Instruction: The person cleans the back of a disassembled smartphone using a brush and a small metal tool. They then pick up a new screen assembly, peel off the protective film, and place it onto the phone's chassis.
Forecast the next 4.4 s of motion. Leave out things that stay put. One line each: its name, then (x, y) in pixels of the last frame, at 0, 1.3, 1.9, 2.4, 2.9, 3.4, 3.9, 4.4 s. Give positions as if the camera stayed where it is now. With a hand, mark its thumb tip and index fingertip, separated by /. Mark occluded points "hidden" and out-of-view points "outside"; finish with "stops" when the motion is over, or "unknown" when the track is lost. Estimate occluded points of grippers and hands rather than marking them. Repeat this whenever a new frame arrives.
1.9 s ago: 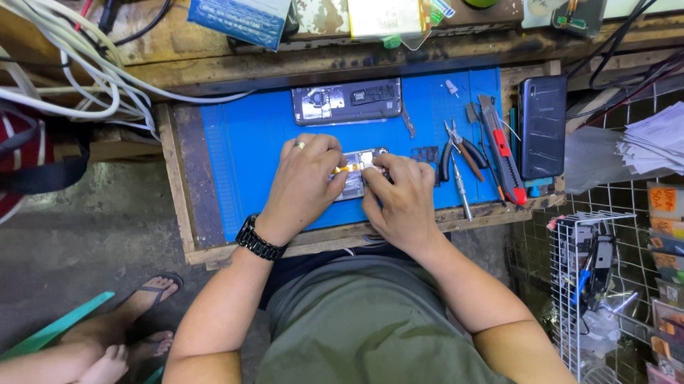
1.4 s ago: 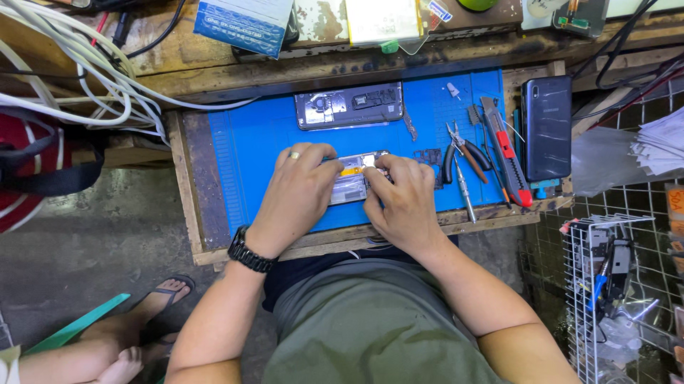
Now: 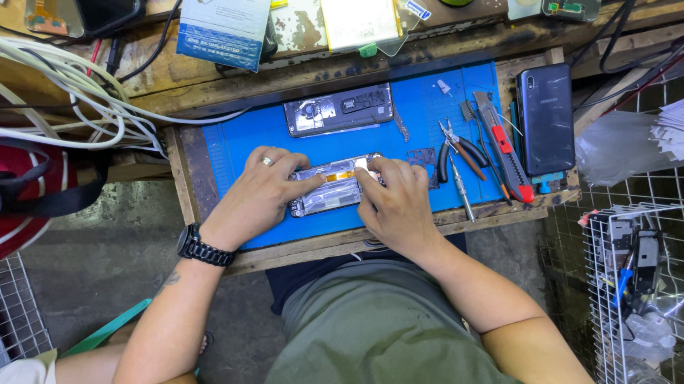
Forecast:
left hand: (286, 194)/(324, 179) (308, 187)/(344, 179) (315, 183)/(349, 178) (322, 185)/(351, 179) (325, 187)/(350, 179) (313, 192)/(325, 176) (331, 219)/(328, 163) (338, 209)/(323, 175)
right hand: (364, 197)/(357, 170) (366, 198)/(357, 172) (367, 199)/(356, 173) (362, 195)/(349, 167) (367, 197)/(356, 171) (368, 194)/(364, 172) (388, 192)/(387, 175) (395, 191)/(394, 176)

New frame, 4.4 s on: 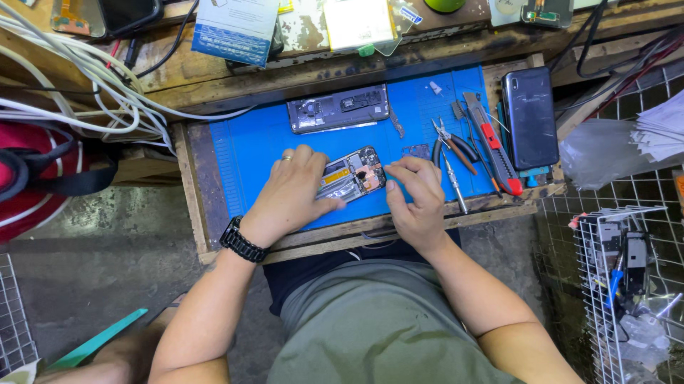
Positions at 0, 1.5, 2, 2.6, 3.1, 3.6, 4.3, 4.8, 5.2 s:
disassembled smartphone chassis: (343, 178) (337, 160) (342, 163) (324, 170) stops
left hand: (337, 203)/(323, 170) (337, 186)/(329, 169) (337, 190)/(332, 173) (316, 191)/(311, 176) (315, 194)/(310, 178) (319, 195)/(314, 179) stops
right hand: (391, 184)/(389, 169) (375, 174)/(378, 163) (400, 163)/(402, 146) (475, 165)/(479, 155) (464, 173)/(467, 162) (374, 180)/(370, 163) (351, 178)/(347, 164) (349, 177)/(350, 164) (388, 164)/(392, 151)

